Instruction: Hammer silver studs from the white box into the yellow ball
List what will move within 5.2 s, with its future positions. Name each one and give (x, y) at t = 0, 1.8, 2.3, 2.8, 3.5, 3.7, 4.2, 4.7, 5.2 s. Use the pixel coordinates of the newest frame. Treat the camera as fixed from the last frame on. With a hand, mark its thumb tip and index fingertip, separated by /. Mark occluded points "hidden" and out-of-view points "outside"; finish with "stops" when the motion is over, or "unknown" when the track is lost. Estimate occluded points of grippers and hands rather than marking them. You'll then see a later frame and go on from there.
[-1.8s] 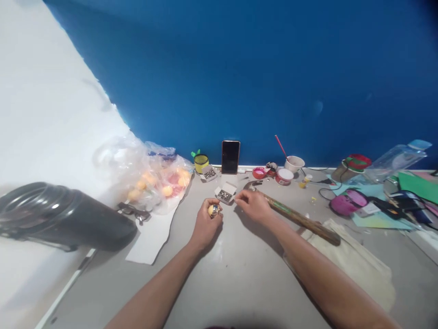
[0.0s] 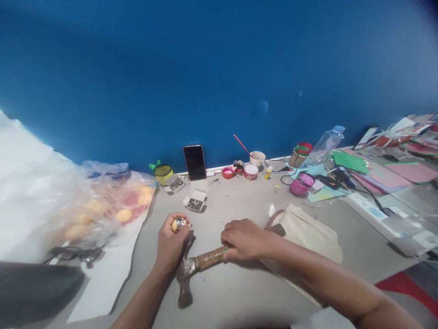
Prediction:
yellow ball with silver studs: (178, 224) (184, 228) (184, 228) (182, 228) (172, 220) (171, 220) (183, 229) (184, 226) (183, 232)
wooden-handled claw hammer: (222, 254) (226, 258) (226, 258) (226, 258) (230, 241) (229, 225) (226, 222) (231, 219) (232, 221)
left hand: (189, 226)/(185, 220) (191, 234)/(190, 225) (191, 233)/(189, 224) (190, 235)/(189, 224) (183, 223)/(179, 210) (182, 225)/(178, 212) (199, 230)/(194, 224) (197, 233)/(193, 226) (198, 232)/(192, 230)

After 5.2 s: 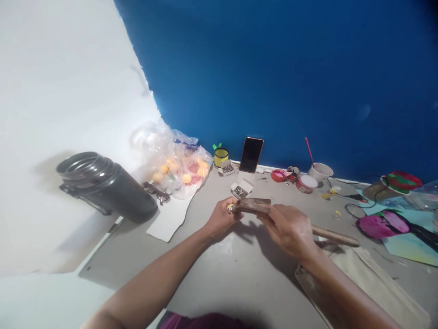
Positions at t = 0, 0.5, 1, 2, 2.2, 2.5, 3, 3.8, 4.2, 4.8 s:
yellow ball with silver studs: (231, 208) (229, 206) (221, 198) (224, 201) (224, 200) (222, 199) (217, 194) (218, 196) (227, 201) (231, 193)
wooden-handled claw hammer: (287, 220) (299, 211) (291, 237) (278, 234) stops
small white box of silver studs: (242, 190) (242, 190) (242, 190) (242, 190) (242, 190) (242, 190) (240, 190) (238, 191) (244, 185) (243, 180)
left hand: (243, 214)/(238, 210) (242, 210)/(237, 212) (232, 199)/(229, 202) (234, 200)/(232, 204) (234, 199)/(231, 205) (234, 198)/(228, 203) (228, 189)/(226, 200) (230, 193)/(227, 200) (233, 203)/(237, 196) (236, 197)/(238, 190)
right hand: (263, 212)/(264, 213) (277, 202)/(277, 196) (266, 233)/(270, 233) (239, 192)/(237, 193) (240, 193)/(237, 193) (239, 189)/(238, 190) (228, 194)/(230, 197) (228, 196)/(226, 196) (247, 173)/(248, 177) (251, 171)/(251, 173)

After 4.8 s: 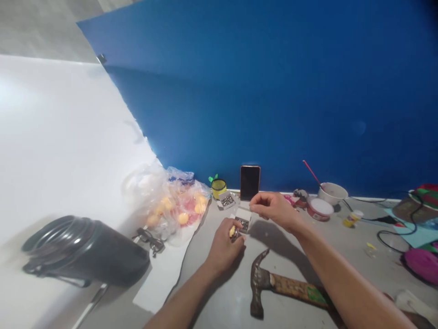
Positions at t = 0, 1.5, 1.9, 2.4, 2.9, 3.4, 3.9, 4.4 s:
yellow ball with silver studs: (233, 232) (230, 240) (231, 241) (231, 241) (225, 237) (228, 240) stops
small white box of silver studs: (243, 220) (230, 222) stops
left hand: (240, 237)/(241, 228) (239, 240)/(235, 243) (239, 241)/(234, 245) (238, 243)/(232, 245) (233, 240)/(231, 241) (237, 239)/(231, 246) stops
right hand: (250, 207)/(252, 209) (232, 240)/(233, 239) (231, 242)/(234, 241) (232, 243)/(234, 241) (229, 236)/(230, 233) (229, 241)/(232, 239) stops

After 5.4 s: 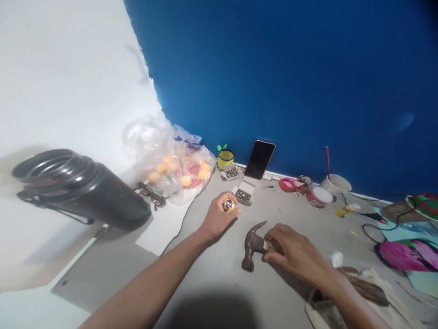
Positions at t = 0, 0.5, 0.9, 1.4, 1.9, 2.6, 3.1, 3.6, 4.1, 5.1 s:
yellow ball with silver studs: (229, 205) (233, 210) (239, 215) (236, 213) (236, 213) (232, 200) (234, 198) (229, 198) (229, 198) (224, 197)
wooden-handled claw hammer: (305, 263) (316, 240) (309, 238) (312, 230) (310, 239) (308, 251) (308, 254) (304, 252) (304, 251) (307, 257)
left hand: (239, 210)/(235, 208) (241, 217)/(239, 211) (249, 224)/(247, 217) (246, 220)/(243, 213) (242, 219)/(244, 202) (243, 207)/(237, 195) (235, 194)/(237, 201) (227, 188)/(233, 195) (228, 188)/(231, 198) (223, 185)/(225, 192)
right hand: (270, 252)/(271, 246) (288, 229)/(293, 223) (274, 222)/(278, 223) (271, 217)/(276, 215) (270, 210)/(272, 210) (261, 234)/(264, 236) (260, 231)/(267, 236) (259, 231)/(266, 235) (259, 230)/(264, 233) (244, 196)/(241, 198)

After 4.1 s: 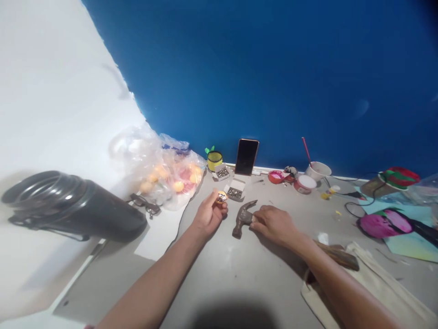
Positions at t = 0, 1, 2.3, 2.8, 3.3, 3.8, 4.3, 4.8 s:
yellow ball with silver studs: (222, 197) (217, 196) (216, 195) (226, 193) (230, 207) (233, 210) (234, 212) (233, 215)
wooden-handled claw hammer: (286, 234) (294, 240) stops
left hand: (220, 188)/(223, 197) (214, 186)/(217, 192) (211, 187)/(218, 190) (228, 197)/(227, 187) (238, 214)/(232, 202) (240, 215)/(238, 204) (244, 218)/(242, 204) (242, 219)/(243, 212)
right hand: (253, 223)/(259, 226) (236, 193)/(234, 196) (236, 191)/(235, 194) (241, 205)/(245, 209) (255, 203)/(255, 206) (252, 209)/(251, 212) (247, 214)/(246, 216) (245, 215)/(246, 218)

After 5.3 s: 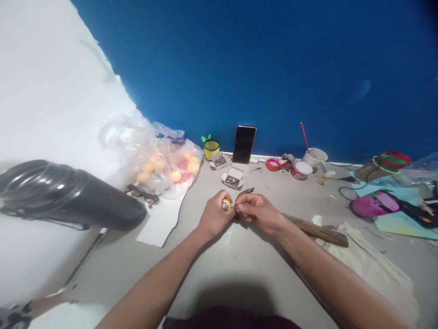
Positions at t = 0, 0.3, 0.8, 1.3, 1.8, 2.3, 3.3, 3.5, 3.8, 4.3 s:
yellow ball with silver studs: (227, 205) (229, 207) (231, 210) stops
left hand: (235, 208)/(229, 208) (235, 212)/(233, 213) (239, 216)/(232, 218) (236, 217)/(231, 218) (234, 217)/(231, 218) stops
right hand: (236, 207)/(238, 207) (234, 210)/(236, 209) (234, 215)/(237, 212) (233, 216)/(235, 212) (233, 216)/(235, 212) (232, 220)/(235, 215) (230, 216)/(234, 213) (231, 214)/(235, 213) (230, 216)/(234, 214) (232, 218)/(234, 216)

